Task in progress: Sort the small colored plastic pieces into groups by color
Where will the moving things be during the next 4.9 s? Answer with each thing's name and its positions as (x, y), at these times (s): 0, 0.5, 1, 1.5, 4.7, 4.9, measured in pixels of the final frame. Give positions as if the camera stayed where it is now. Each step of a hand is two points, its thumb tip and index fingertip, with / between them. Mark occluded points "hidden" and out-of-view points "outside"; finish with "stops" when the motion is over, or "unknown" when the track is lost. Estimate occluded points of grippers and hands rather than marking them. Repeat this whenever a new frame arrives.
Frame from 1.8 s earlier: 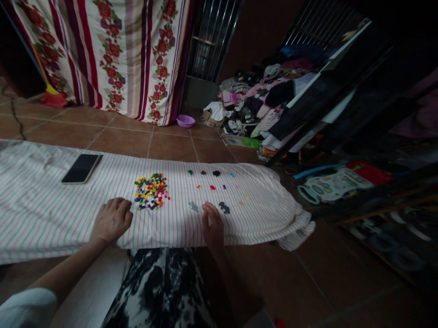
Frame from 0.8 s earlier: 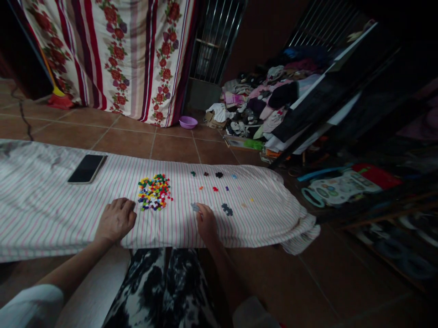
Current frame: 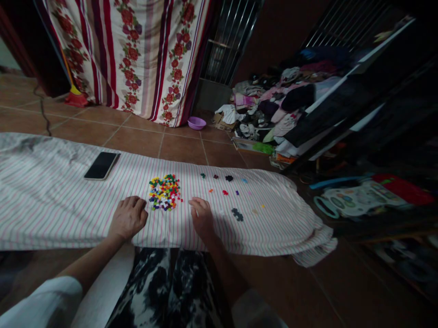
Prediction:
small pink plastic piece: (179, 196) (179, 196) (178, 195) (178, 194) (252, 194) (252, 193)
left hand: (143, 209)/(145, 205) (140, 205)/(142, 197) stops
right hand: (194, 208)/(187, 203) (184, 199)/(178, 195) (180, 198)/(176, 195) (178, 197)/(175, 193) (254, 198)/(252, 190) (254, 197)/(251, 191)

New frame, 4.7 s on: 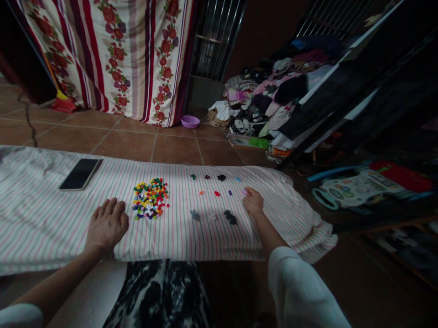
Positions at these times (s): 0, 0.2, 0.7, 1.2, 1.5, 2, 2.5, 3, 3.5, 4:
right hand: (247, 196)/(246, 188) (247, 196)/(245, 189) (248, 195)/(245, 189) (204, 194)/(199, 191) (200, 194)/(196, 195) (212, 192)/(206, 188) (215, 194)/(212, 191) (211, 194)/(207, 193) (214, 191)/(211, 185) (231, 195)/(226, 191)

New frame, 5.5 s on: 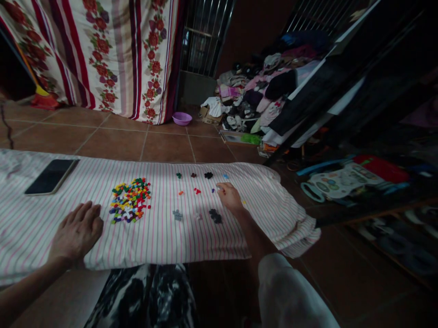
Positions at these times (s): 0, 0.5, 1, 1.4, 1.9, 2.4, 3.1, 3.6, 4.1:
right hand: (221, 191)/(216, 186) (230, 191)/(227, 188) (229, 190)/(225, 188) (222, 188)/(218, 183) (152, 204)/(147, 205) (144, 202)/(139, 204) (144, 203)/(138, 204) (146, 202)/(143, 203) (146, 202)/(143, 203)

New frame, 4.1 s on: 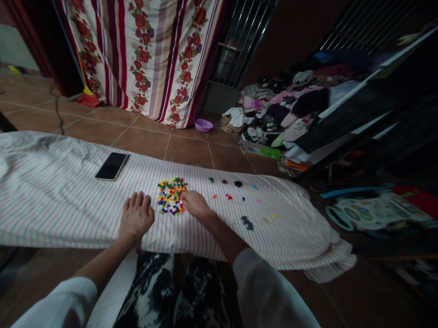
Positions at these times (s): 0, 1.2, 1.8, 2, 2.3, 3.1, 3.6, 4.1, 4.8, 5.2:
small pink plastic piece: (181, 197) (258, 200) (261, 202) (259, 202) (259, 201) hidden hidden hidden hidden hidden
small red plastic piece: (189, 205) (189, 205) (189, 205) (189, 205) (189, 205) (189, 205) (189, 205) (188, 204) (215, 195) (235, 194)
right hand: (185, 201)/(181, 201) (259, 202)/(254, 199) (264, 206)/(259, 203) (263, 206)/(259, 202) (262, 205)/(258, 202) (250, 200)/(244, 194) (201, 205)/(195, 199) (189, 207)/(186, 205) (216, 199)/(211, 195) (236, 197)/(231, 193)

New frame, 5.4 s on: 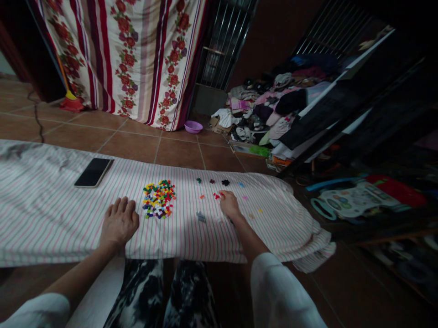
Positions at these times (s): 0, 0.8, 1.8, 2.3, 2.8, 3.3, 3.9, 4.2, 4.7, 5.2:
small red plastic piece: hidden hidden hidden (172, 205) (180, 200) (215, 192) stops
right hand: (223, 198)/(217, 192) (220, 199)/(215, 193) (181, 206)/(175, 202) (173, 207)/(170, 206) (181, 204)/(177, 201) (216, 193)/(212, 191) (219, 194)/(214, 192) (219, 195)/(213, 193) (216, 198)/(213, 193) (216, 198)/(211, 194)

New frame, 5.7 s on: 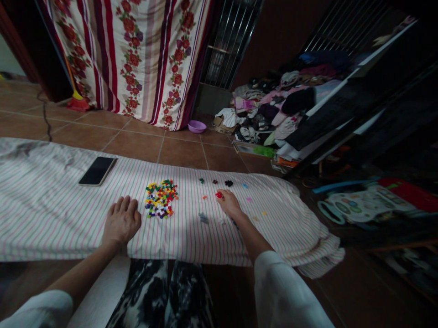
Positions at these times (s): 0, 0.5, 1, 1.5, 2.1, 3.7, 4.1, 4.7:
small red plastic piece: hidden hidden hidden hidden (170, 204) (212, 194) (228, 196) (223, 197)
right hand: (218, 198)/(216, 192) (218, 198)/(215, 193) (210, 193)/(205, 191) (176, 209)/(170, 210) (172, 207)/(167, 206) (211, 196)/(208, 192) (229, 199)/(225, 196) (225, 200)/(221, 198)

